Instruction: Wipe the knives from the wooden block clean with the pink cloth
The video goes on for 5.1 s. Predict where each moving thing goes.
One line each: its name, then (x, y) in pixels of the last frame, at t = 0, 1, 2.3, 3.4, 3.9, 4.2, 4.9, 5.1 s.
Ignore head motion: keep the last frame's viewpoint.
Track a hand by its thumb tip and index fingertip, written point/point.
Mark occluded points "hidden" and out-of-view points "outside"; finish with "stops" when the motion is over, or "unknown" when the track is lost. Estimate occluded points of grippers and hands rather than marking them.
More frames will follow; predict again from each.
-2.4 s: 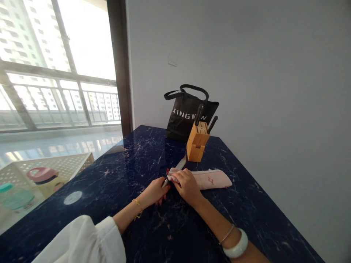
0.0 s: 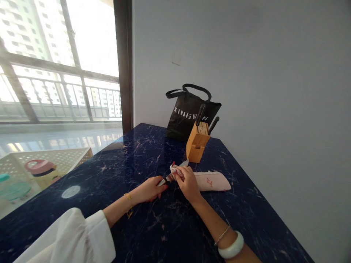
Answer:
right hand: (177, 173)/(175, 170) (171, 180)/(168, 175) (174, 178)/(170, 174) (174, 177)/(172, 172) (173, 179)/(170, 175) (174, 177)/(172, 174) (174, 175)/(173, 173) (184, 169)/(183, 167)

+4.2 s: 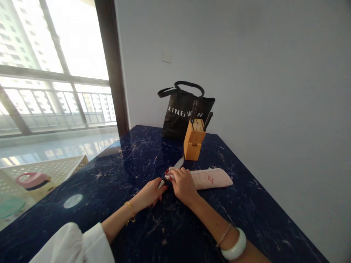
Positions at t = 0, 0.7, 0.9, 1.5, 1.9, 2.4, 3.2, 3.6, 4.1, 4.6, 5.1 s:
pink cloth: (203, 179) (204, 181) (208, 179) (214, 178) (204, 180) (201, 179) (205, 179) (212, 178) (211, 178) (200, 181) (212, 179)
right hand: (172, 178)/(169, 175) (171, 176)/(170, 173) (181, 169)/(180, 167) (195, 161)/(195, 158) (171, 179)/(168, 175) (171, 179)/(168, 175) (177, 173)/(176, 169) (195, 161)/(196, 158) (190, 163)/(191, 159) (167, 180)/(165, 175) (193, 162)/(194, 159)

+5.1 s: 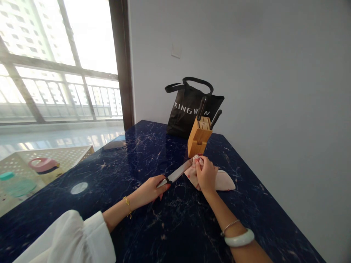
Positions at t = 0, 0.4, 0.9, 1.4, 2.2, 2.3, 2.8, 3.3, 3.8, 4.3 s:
black-handled kitchen knife: (175, 175) (170, 170) (170, 165) (172, 173) (168, 165) (168, 162) (171, 167) (174, 169) (176, 170) (176, 174)
pink cloth: (216, 179) (208, 180) (202, 181) (209, 180) (210, 180) (210, 180) (210, 180) (207, 181) (205, 181) (215, 180)
left hand: (170, 185)/(166, 188) (169, 181)/(165, 185) (167, 179)/(164, 182) (169, 183)/(165, 186) (163, 168)/(166, 175) (163, 169)/(164, 174) (170, 181)/(164, 178) (170, 183)/(168, 181) (170, 184)/(170, 181) (170, 185)/(168, 187)
right hand: (197, 160)/(198, 158) (178, 170)/(176, 168) (170, 176)/(169, 172) (184, 166)/(183, 163) (185, 165)/(185, 162) (187, 165)/(187, 161) (182, 168)/(181, 163) (180, 170)/(177, 165) (174, 174)/(172, 169) (198, 161)/(198, 159)

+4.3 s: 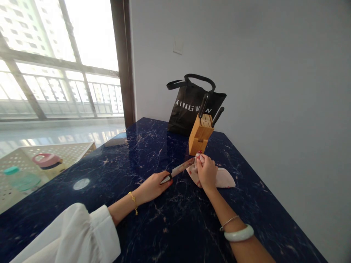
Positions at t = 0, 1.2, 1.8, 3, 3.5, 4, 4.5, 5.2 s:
black-handled kitchen knife: (178, 170) (172, 162) (175, 165) (177, 164) (177, 168) (175, 166) (174, 164) (169, 153)
pink cloth: (216, 177) (204, 178) (208, 178) (207, 178) (211, 178) (209, 178) (203, 178) (206, 178)
left hand: (172, 181)/(170, 183) (170, 175)/(169, 175) (171, 179)/(170, 180) (172, 179)/(171, 178) (172, 181)/(171, 179) (173, 177)/(171, 180) (171, 177)/(170, 178) (165, 164)/(167, 160)
right hand: (199, 158)/(200, 156) (173, 173)/(171, 169) (181, 166)/(180, 161) (179, 168)/(177, 162) (189, 161)/(188, 157) (185, 163)/(185, 159) (172, 172)/(169, 167) (177, 170)/(176, 166)

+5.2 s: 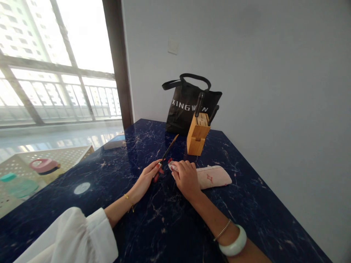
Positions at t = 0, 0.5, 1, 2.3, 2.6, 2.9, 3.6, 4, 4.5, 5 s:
black-handled kitchen knife: (166, 153) (173, 164) (171, 163) (165, 164) (168, 164) (168, 162) (165, 163) (168, 163) (169, 165) (166, 164)
pink cloth: (203, 177) (201, 176) (201, 178) (194, 179) stops
left hand: (161, 164)/(165, 161) (168, 178)/(170, 169) (168, 181)/(172, 165) (159, 177)/(164, 161) (158, 174)/(166, 164) (155, 166)/(163, 165) (155, 172)/(162, 160) (159, 186)/(164, 157) (155, 165)/(161, 155) (166, 187)/(165, 160)
right hand: (174, 169)/(173, 166) (172, 169)/(170, 163) (173, 169)/(171, 163) (165, 178)/(158, 168) (169, 173)/(165, 164) (166, 176)/(161, 166) (163, 180)/(157, 170) (169, 174)/(164, 165) stops

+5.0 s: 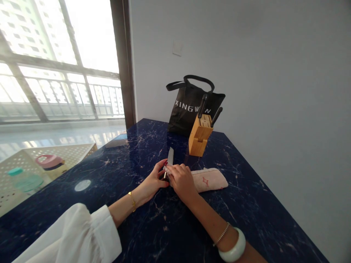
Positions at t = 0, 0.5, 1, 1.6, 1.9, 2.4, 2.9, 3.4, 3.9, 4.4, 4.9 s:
black-handled kitchen knife: (169, 164) (169, 165) (171, 162) (172, 163) (172, 166) (175, 164) (173, 161) (175, 159) (212, 124) (241, 104) (242, 106)
pink cloth: (199, 179) (198, 179) (199, 179) (201, 179) (201, 179) (207, 178) (210, 175) (197, 177) stops
left hand: (169, 186)/(168, 160) (165, 174)/(164, 156) (162, 165)/(164, 161) (170, 171)/(171, 166) (171, 181)/(174, 170) (172, 180)/(173, 171) (167, 175)/(168, 166) (160, 173)/(165, 159) (162, 171)/(161, 154) (165, 179)/(175, 175) (165, 180)/(176, 177)
right hand: (170, 173)/(166, 166) (169, 175)/(164, 168) (168, 176)/(163, 168) (171, 172)/(169, 165) (176, 172)/(172, 167) (181, 167)/(177, 159) (196, 159)/(197, 151) (170, 168)/(166, 161) (207, 128)/(208, 127) (252, 94)/(250, 100) (250, 95)/(250, 106)

